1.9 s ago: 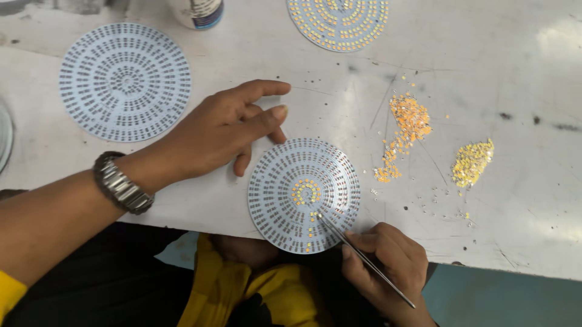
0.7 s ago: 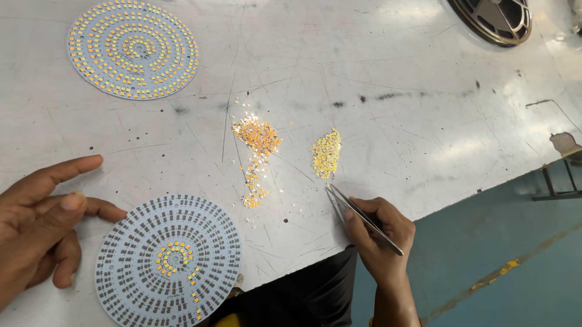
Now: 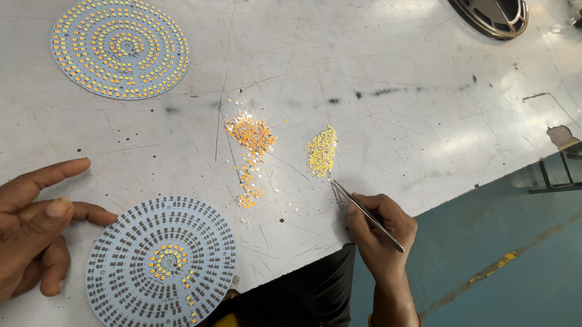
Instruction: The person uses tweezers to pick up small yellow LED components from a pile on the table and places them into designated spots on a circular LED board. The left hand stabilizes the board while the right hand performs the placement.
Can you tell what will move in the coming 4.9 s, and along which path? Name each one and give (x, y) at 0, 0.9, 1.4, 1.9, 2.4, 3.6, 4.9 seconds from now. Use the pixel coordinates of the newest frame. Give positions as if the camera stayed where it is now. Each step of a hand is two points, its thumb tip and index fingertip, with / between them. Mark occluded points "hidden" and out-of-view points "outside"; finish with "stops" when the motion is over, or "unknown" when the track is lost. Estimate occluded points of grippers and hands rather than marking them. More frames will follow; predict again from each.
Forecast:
metal tweezers: (367, 215) (279, 260) (275, 262) (388, 223) (384, 225) (281, 246) (385, 224)
left hand: (63, 196)/(78, 170) (92, 187)/(112, 147) (94, 190)/(110, 151) (75, 191)/(86, 166) (74, 199)/(78, 177) (107, 186)/(119, 147) (72, 195)/(79, 170)
right hand: (353, 202)/(356, 197) (258, 262)/(259, 248) (252, 265)/(252, 248) (372, 218)/(374, 215) (365, 220)/(369, 214) (260, 252)/(259, 237) (367, 219)/(370, 214)

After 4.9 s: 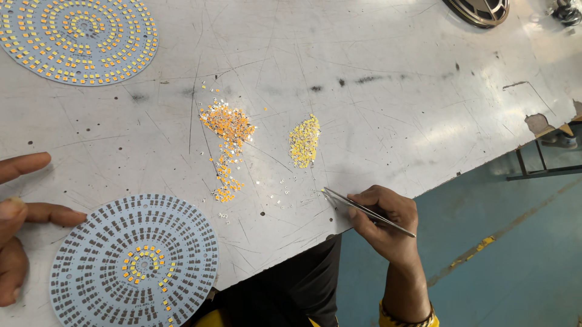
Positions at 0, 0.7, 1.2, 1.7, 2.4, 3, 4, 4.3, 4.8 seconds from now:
metal tweezers: (369, 213) (369, 213) (330, 238) (280, 233) (284, 225) (312, 188) (273, 287) (269, 287) (274, 294)
left hand: (35, 193)/(43, 167) (32, 190)/(43, 162) (65, 189)/(80, 146) (70, 199)/(108, 138) (87, 196)/(109, 146) (96, 199)/(107, 160) (73, 195)/(105, 138) (71, 199)/(101, 145) (64, 201)/(98, 142)
right hand: (352, 207)/(355, 203) (352, 208)/(354, 203) (309, 234)/(311, 228) (260, 241)/(258, 227) (268, 232)/(266, 219) (294, 189)/(296, 177) (252, 277)/(260, 270) (249, 277)/(258, 271) (253, 283)/(263, 277)

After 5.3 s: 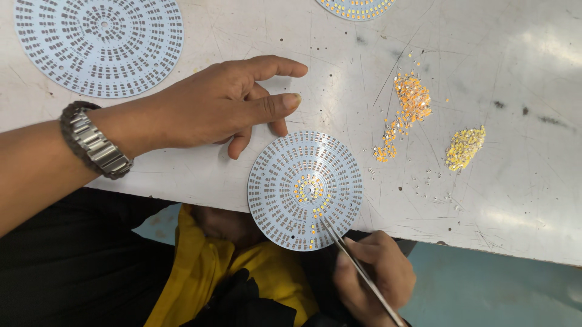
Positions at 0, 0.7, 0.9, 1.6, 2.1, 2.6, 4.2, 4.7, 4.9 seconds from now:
metal tweezers: (362, 272) (410, 251) (410, 243) (435, 204) (413, 187) (434, 198) (355, 177) (427, 159) (456, 151)
partly filled round LED board: (306, 191) (291, 187) (293, 168) (288, 161) stops
left hand: (295, 106)/(303, 73) (238, 98)/(248, 67) (216, 79)/(216, 58) (216, 77)/(216, 65) (225, 77)/(221, 65) (230, 76)/(223, 67) unknown
right hand: (345, 251)/(356, 249) (418, 248)/(398, 249) (422, 242)/(404, 237) (421, 191)/(419, 176) (411, 174)/(408, 166) (418, 175)/(424, 174) (343, 185)/(363, 167) (390, 94)/(422, 66) (360, 43)/(379, 29)

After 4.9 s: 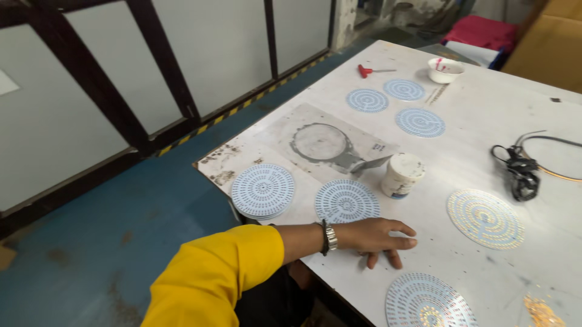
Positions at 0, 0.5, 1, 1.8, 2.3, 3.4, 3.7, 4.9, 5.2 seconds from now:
metal tweezers: outside outside outside outside (563, 317) (564, 326) outside outside outside
left hand: (399, 249)/(398, 240) (387, 257)/(387, 246) (387, 260)/(390, 252) (403, 260)/(399, 252) (404, 260)/(401, 252) (404, 258)/(399, 252) (405, 258)/(400, 252) (392, 261)/(393, 254) (384, 260)/(385, 253)
right hand: (494, 276)/(513, 273) outside outside/(570, 290) (575, 304)/(549, 292) (547, 305)/(540, 296) (548, 319)/(551, 308) (550, 321)/(548, 311) outside outside/(560, 305)

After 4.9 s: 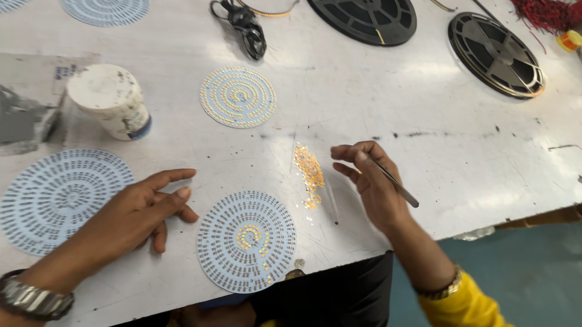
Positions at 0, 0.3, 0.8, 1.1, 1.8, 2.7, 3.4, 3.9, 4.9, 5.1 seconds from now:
metal tweezers: (387, 176) (352, 144) (340, 184) (392, 184) (437, 228) (378, 189) (377, 253) (372, 261) (380, 255) (374, 249)
pile of orange LED chips: (309, 172) (309, 172) (307, 192) (310, 198) stops
pile of yellow LED chips: (369, 173) (369, 173) (369, 173) (369, 173) (369, 173) (351, 199) stops
right hand: (356, 157)/(350, 153) (333, 120)/(318, 124) (311, 159)/(298, 170) (379, 157)/(353, 162) (442, 199)/(426, 183) (360, 172)/(338, 178) (352, 249)/(352, 239) (354, 257)/(353, 244) (362, 243)/(365, 240) (359, 241)/(362, 235)

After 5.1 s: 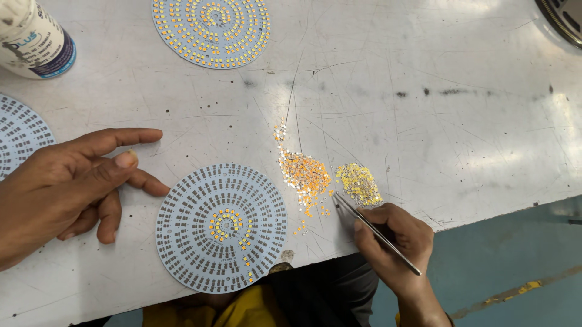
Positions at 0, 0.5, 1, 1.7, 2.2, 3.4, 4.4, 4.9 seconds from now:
metal tweezers: (376, 233) (376, 235) (374, 231) (322, 297) (330, 307) (347, 267) (351, 287) (329, 310)
left hand: (142, 145)/(149, 144) (139, 148)/(147, 144) (144, 149)/(154, 139) (121, 163)/(167, 130) (107, 185)/(162, 151) (128, 169)/(151, 157) (125, 173)/(158, 155) (117, 178)/(160, 153)
right hand: (361, 222)/(365, 215) (354, 225)/(361, 216) (357, 223)/(362, 213) (302, 277)/(314, 276) (312, 290)/(321, 288) (326, 257)/(335, 248) (326, 271)/(336, 265) (307, 293)/(317, 289)

